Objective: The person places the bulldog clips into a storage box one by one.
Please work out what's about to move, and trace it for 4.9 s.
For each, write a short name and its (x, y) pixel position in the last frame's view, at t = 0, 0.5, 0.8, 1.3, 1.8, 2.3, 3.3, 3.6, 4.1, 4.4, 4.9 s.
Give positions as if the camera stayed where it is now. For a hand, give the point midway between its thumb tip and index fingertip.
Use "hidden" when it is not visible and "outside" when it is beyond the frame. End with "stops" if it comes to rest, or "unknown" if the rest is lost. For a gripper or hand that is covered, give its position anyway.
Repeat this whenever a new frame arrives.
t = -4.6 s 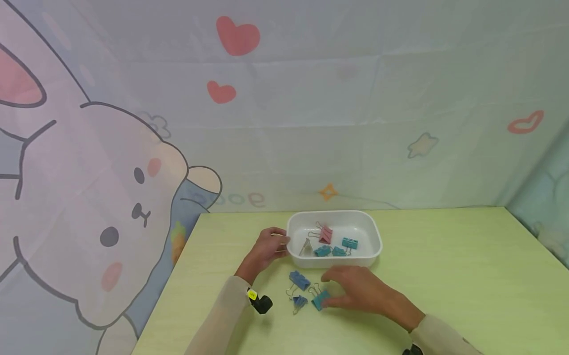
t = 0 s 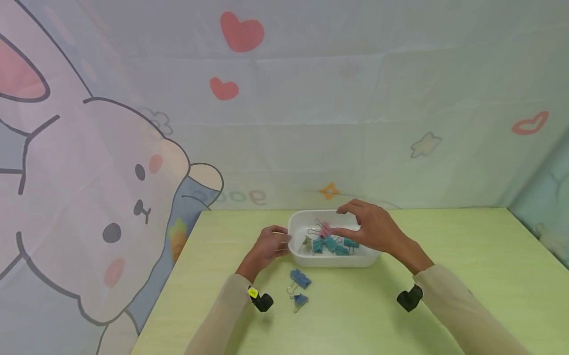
large blue bulldog clip: (300, 279) (300, 279) (300, 279) (300, 279) (300, 278) (301, 280) (293, 271) (295, 250) (314, 207) (327, 198) (337, 194)
right hand: (330, 222) (319, 260) (311, 274) (303, 277) (299, 278) (303, 277) (294, 266) (299, 247) (318, 206) (330, 196) (341, 191)

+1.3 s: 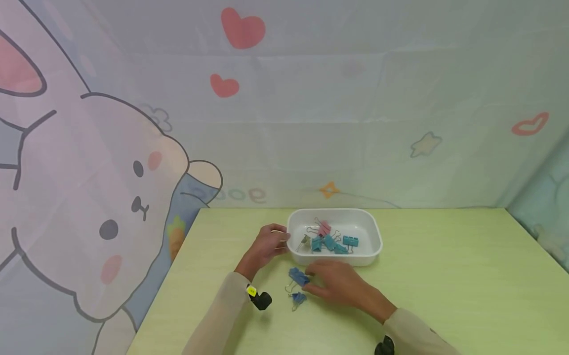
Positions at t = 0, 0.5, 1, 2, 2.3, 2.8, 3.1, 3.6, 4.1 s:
large blue bulldog clip: (299, 277) (299, 277) (300, 279) (291, 269) (294, 249) (313, 206) (327, 197) (337, 193) (324, 248)
right hand: (301, 276) (298, 277) (301, 275) (293, 265) (298, 245) (317, 205) (330, 195) (340, 190) (338, 186)

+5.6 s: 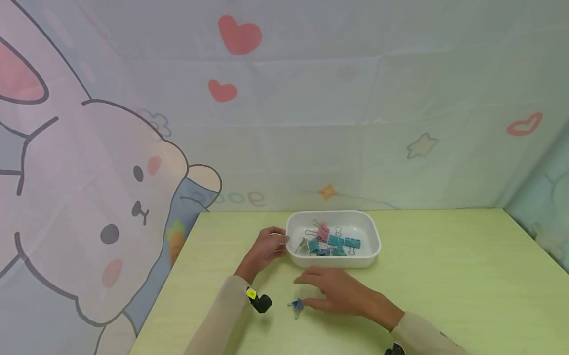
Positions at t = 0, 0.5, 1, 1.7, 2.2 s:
small blue bulldog clip: (298, 305) (299, 305) (298, 307) (301, 287) (311, 252)
right hand: (297, 285) (293, 298) (292, 303) (294, 284) (302, 251)

